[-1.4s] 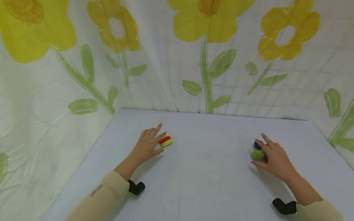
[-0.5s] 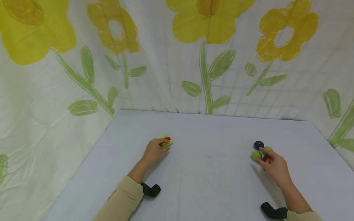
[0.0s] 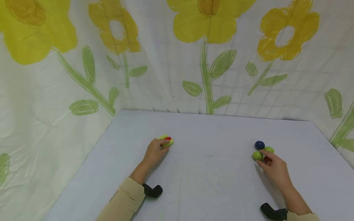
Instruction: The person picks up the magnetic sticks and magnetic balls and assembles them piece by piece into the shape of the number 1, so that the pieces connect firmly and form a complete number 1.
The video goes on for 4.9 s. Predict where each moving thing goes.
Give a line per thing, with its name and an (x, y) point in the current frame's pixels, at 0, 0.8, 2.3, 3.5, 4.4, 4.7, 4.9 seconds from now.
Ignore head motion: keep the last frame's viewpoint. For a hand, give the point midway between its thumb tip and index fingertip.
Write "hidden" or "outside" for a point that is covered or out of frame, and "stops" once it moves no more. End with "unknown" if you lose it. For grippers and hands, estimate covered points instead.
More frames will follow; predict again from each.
yellow-green magnetic stick: (168, 144) (168, 144) (176, 146) (195, 156) (201, 162) stops
green magnetic ball: (257, 156) (255, 157) (255, 156) (255, 157) (254, 157) (253, 156) (250, 154)
left hand: (167, 146) (167, 144) (176, 146) (192, 152) (199, 159) stops
right hand: (257, 158) (254, 157) (255, 157) (254, 158) (253, 157) (252, 157) (249, 155)

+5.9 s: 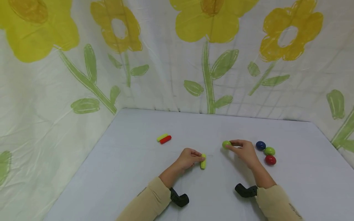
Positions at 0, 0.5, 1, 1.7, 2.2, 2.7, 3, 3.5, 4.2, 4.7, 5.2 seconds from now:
green magnetic ball: (226, 145) (217, 144) (209, 144) (206, 146) stops
right hand: (226, 144) (217, 142) (209, 142) (205, 144) stops

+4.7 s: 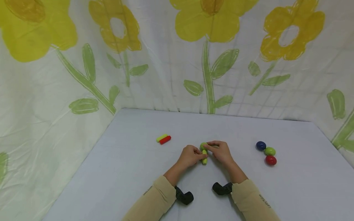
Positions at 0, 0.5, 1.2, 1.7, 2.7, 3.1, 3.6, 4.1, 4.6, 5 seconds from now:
right hand: (203, 145) (202, 144) (224, 145) (242, 146) (268, 155) (272, 157) (272, 159) (271, 160) stops

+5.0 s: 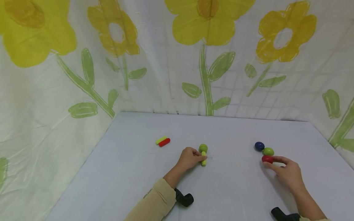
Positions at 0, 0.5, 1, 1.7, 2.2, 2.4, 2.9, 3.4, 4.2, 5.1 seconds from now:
red magnetic ball: (267, 160) (253, 158) (238, 159) (219, 165) (211, 166) (209, 165) (205, 165) (204, 165) (206, 163) (205, 162)
right hand: (267, 159) (251, 159) (236, 160) (218, 166) (210, 167) (208, 166) (204, 165) (202, 166) (204, 164) (203, 163)

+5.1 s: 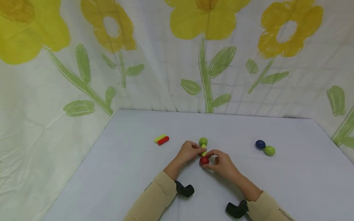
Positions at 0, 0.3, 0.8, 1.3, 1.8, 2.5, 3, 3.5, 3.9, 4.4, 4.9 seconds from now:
red magnetic stick: (163, 141) (163, 141) (163, 141) (163, 141) (164, 140) (164, 140) (165, 141) (170, 143) (175, 148) (187, 158) (192, 161)
left hand: (201, 151) (194, 146) (170, 138) (160, 140) (160, 141) (161, 141) (162, 142) (167, 145) (173, 148) (186, 158) (191, 162)
right hand: (202, 162) (202, 161) (201, 159) (200, 157) stops

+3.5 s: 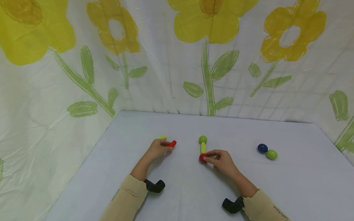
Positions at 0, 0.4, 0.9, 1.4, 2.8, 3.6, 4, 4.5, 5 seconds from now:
red magnetic stick: (172, 145) (177, 150) (189, 160) (193, 164) (197, 166) (202, 168) stops
left hand: (169, 146) (175, 150) (188, 160) (192, 164) (196, 167) (200, 169) stops

